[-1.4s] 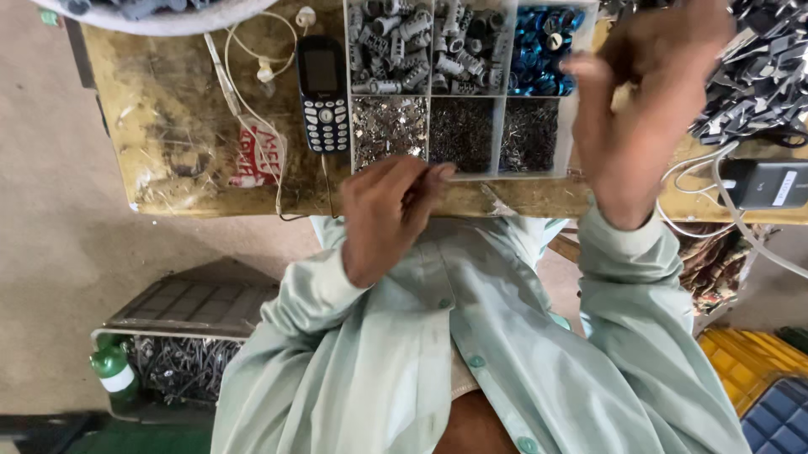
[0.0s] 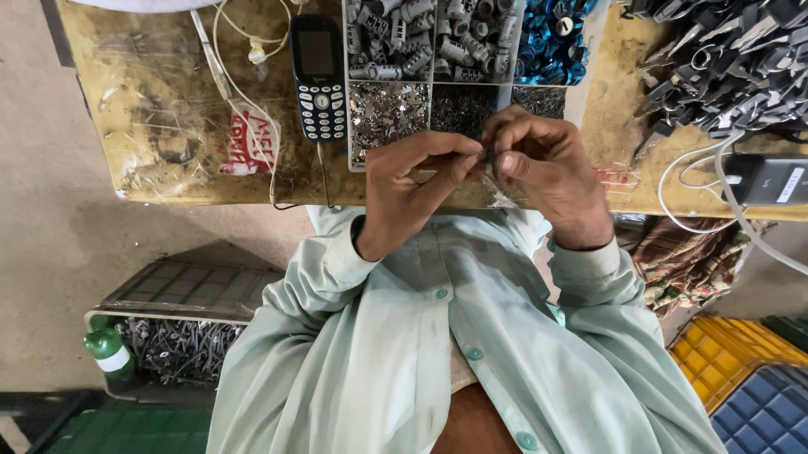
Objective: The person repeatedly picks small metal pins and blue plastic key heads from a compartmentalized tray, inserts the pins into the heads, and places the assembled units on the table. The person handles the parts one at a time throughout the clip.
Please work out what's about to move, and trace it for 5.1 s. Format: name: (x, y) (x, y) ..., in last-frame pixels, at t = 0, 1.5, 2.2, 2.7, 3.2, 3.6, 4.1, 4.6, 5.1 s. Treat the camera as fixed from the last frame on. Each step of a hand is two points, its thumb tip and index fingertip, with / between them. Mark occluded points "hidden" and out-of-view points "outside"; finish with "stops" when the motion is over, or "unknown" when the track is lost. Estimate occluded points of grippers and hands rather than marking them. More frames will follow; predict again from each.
grey lock cylinder: hidden hidden hidden hidden (487, 44) (483, 152) (477, 154) (485, 152) hidden
left hand: (471, 156)/(474, 143) (478, 168)/(479, 161) (483, 164)/(485, 160) (470, 189)/(469, 182) (466, 168)/(467, 166) (467, 161)/(465, 163) (464, 161)/(455, 160) (485, 162)/(487, 139) (475, 165)/(488, 152)
right hand: (504, 158)/(501, 156) (534, 151)/(541, 135) (497, 162)/(502, 154) (481, 177)/(488, 164) (493, 56)/(486, 41) (472, 157)/(480, 128) (492, 151)/(481, 139) (483, 160)/(504, 137) (576, 48)/(579, 52)

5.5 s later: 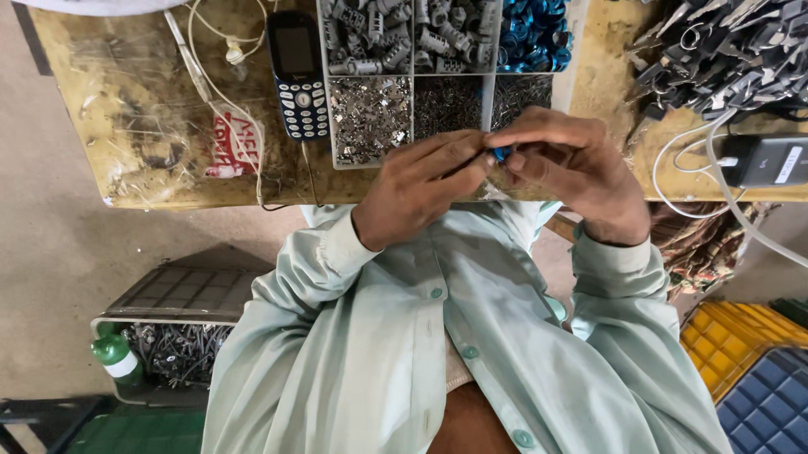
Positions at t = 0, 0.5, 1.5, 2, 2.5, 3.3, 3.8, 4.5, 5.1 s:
grey lock cylinder: hidden hidden (484, 176) (480, 171) (491, 183) (480, 174) (480, 171) (478, 151) (561, 105)
shiny blue lock cap: (500, 153) (481, 161) (499, 179) (494, 172) (506, 185) (493, 176) (493, 173) (489, 152) (563, 114)
black-headed keys on a ring: hidden hidden hidden hidden hidden (605, 79) (652, 99) (543, 152) (652, 122)
left hand: (471, 172)/(482, 165) (464, 189)/(477, 168) (501, 193)/(509, 159) (498, 186)/(504, 154) (508, 198)/(519, 170) (498, 188)/(505, 162) (494, 182)/(503, 157) (488, 159)/(498, 129) (437, 149)/(437, 122)
right hand: (518, 167)/(501, 145) (499, 166)/(502, 132) outside outside outside (600, 108)/(622, 76) (699, 98)/(659, 91) (540, 148)/(530, 135) (621, 123)/(667, 76)

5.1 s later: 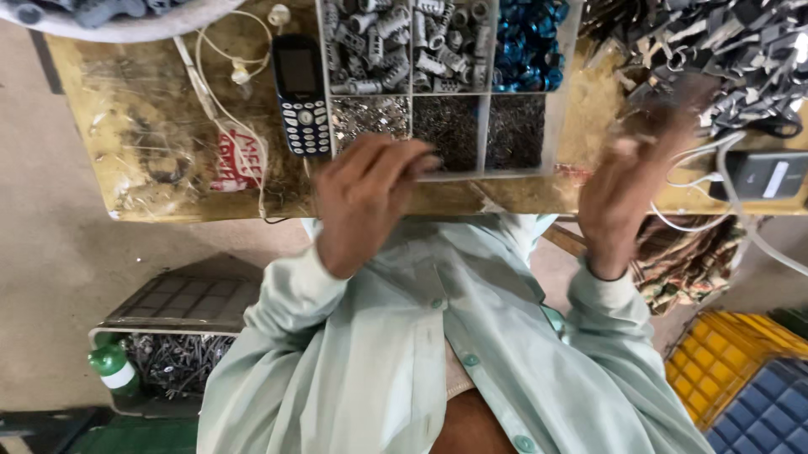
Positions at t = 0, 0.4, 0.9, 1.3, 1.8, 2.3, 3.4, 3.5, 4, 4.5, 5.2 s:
grey lock cylinder: (547, 119) (595, 91) stops
shiny blue lock cap: (549, 126) (592, 103) stops
black-headed keys on a ring: (635, 134) (587, 129) stops
left hand: (430, 161)/(429, 136) (385, 157)/(380, 143) (390, 165)/(382, 147) (451, 160)/(455, 139) (453, 159)/(457, 140) (445, 155)/(452, 141) (455, 169)/(457, 160) (460, 171)/(460, 164) (475, 179)/(479, 173) (464, 192)/(470, 189) (446, 156)/(452, 154)
right hand: (606, 135)/(645, 91) (472, 151)/(470, 132) (447, 147)/(450, 137) (479, 151)/(474, 153) (475, 150)/(473, 148) (465, 157)/(464, 150) (529, 144)/(533, 136) (530, 139)/(535, 132) (494, 183)/(504, 177) (480, 190)/(484, 181) (481, 150)/(464, 127)

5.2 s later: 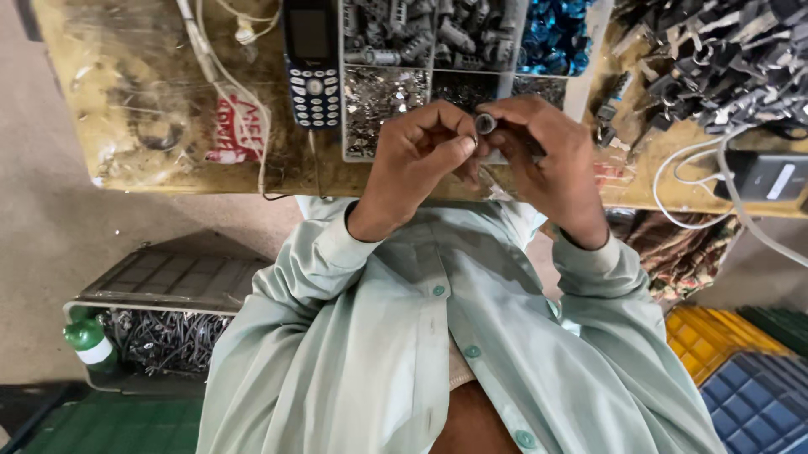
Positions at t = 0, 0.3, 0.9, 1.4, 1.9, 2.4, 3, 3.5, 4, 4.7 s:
grey lock cylinder: (622, 83) (622, 83) (622, 83) (622, 83) (622, 83) (622, 83) (622, 83) (622, 83) (490, 113) (489, 126)
shiny blue lock cap: (617, 97) (617, 97) (617, 97) (617, 97) (617, 97) (617, 97) (617, 97) (559, 108) (507, 117) (506, 155)
black-headed keys on a ring: (606, 125) (606, 125) (606, 125) (606, 125) (606, 125) (606, 125) (606, 125) (603, 133) (548, 139) (521, 167)
grey lock cylinder: (485, 124) (497, 137) (496, 151) (501, 133) (498, 143) (495, 152) (489, 155) (483, 157) (495, 168) (483, 177)
shiny blue lock cap: hidden hidden hidden hidden hidden (507, 150) (500, 153) (494, 155) (507, 169) (494, 177)
left hand: (468, 140)/(475, 140) (477, 146)/(472, 150) (482, 151)/(474, 156) (494, 150)/(489, 136) (487, 170)/(502, 157) (481, 178)/(487, 166) (481, 171)/(495, 147) (488, 159)/(499, 135) (502, 175)/(510, 149) (492, 187)/(491, 157)
right hand: (503, 137)/(490, 111) (508, 134)/(503, 119) (500, 149)/(498, 130) (502, 147)/(508, 136) unknown

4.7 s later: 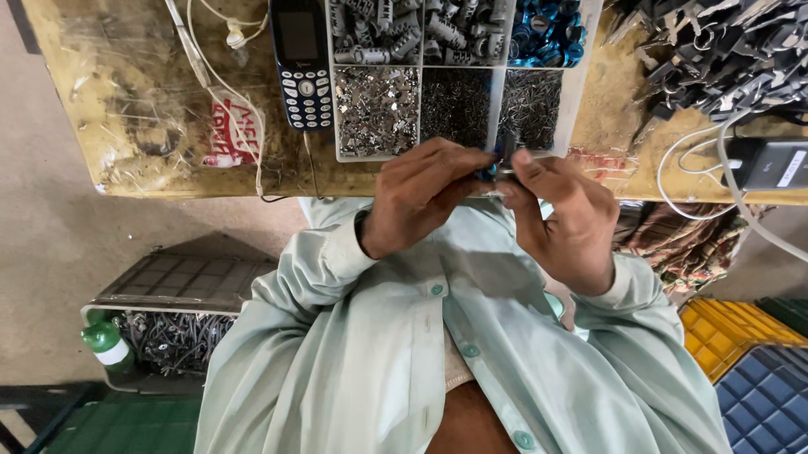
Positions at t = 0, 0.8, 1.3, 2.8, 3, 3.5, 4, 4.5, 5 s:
grey lock cylinder: (481, 121) (479, 137) hidden hidden hidden hidden hidden hidden hidden
black-headed keys on a ring: (511, 163) (507, 185) hidden hidden hidden hidden hidden hidden hidden
grey lock cylinder: (476, 173) (479, 189) hidden hidden hidden hidden hidden hidden hidden
left hand: (486, 183)/(484, 152) (491, 207)/(486, 179) (382, 148)/(385, 138) (462, 145)/(465, 129) (466, 145)/(469, 129) (475, 144)/(480, 134) (473, 153)/(482, 151) (475, 148)/(479, 139) (487, 149)/(490, 139)
right hand: (506, 179)/(520, 157) (474, 206)/(503, 150) (471, 144)/(479, 130) (486, 133)/(483, 134) (485, 133)/(478, 135) (495, 133)/(505, 127) (508, 137)/(515, 118) (527, 133)/(533, 119) (541, 113)/(547, 103)

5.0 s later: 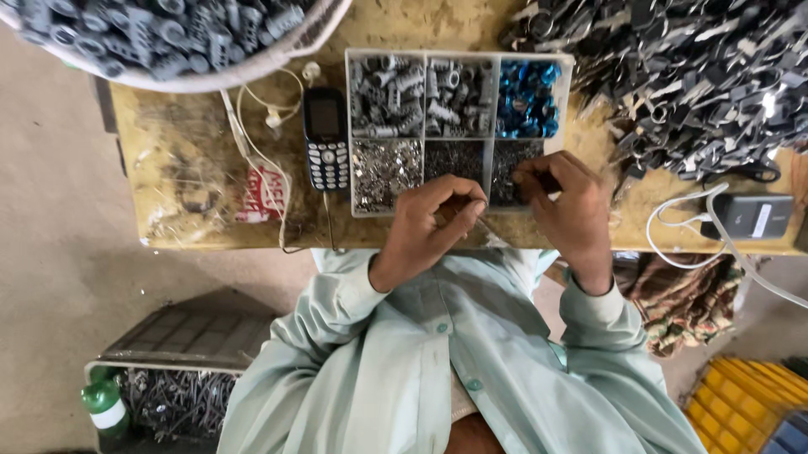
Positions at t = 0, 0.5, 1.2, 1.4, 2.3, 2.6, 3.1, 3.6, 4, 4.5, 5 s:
grey lock cylinder: hidden hidden hidden hidden hidden (489, 184) (480, 189) (480, 192) (480, 216) (473, 200) hidden
left hand: (478, 207)/(481, 199) (479, 187)/(488, 185) (481, 197)/(484, 189) (483, 206)/(490, 205) (457, 195)/(463, 193) (468, 192)/(473, 194) (467, 191)/(463, 195) (467, 193)/(461, 197) (468, 217)/(462, 219) (469, 199)/(472, 186) (466, 205)/(472, 196)
right hand: (524, 178)/(527, 170) (496, 200)/(507, 191) (496, 200)/(500, 192) (492, 211)/(500, 199) (499, 165)/(476, 141) (488, 192)/(480, 163) (495, 193)/(486, 177) (492, 204)/(484, 184) (491, 220)/(483, 202) (483, 205)/(487, 180) (557, 102)/(565, 99)

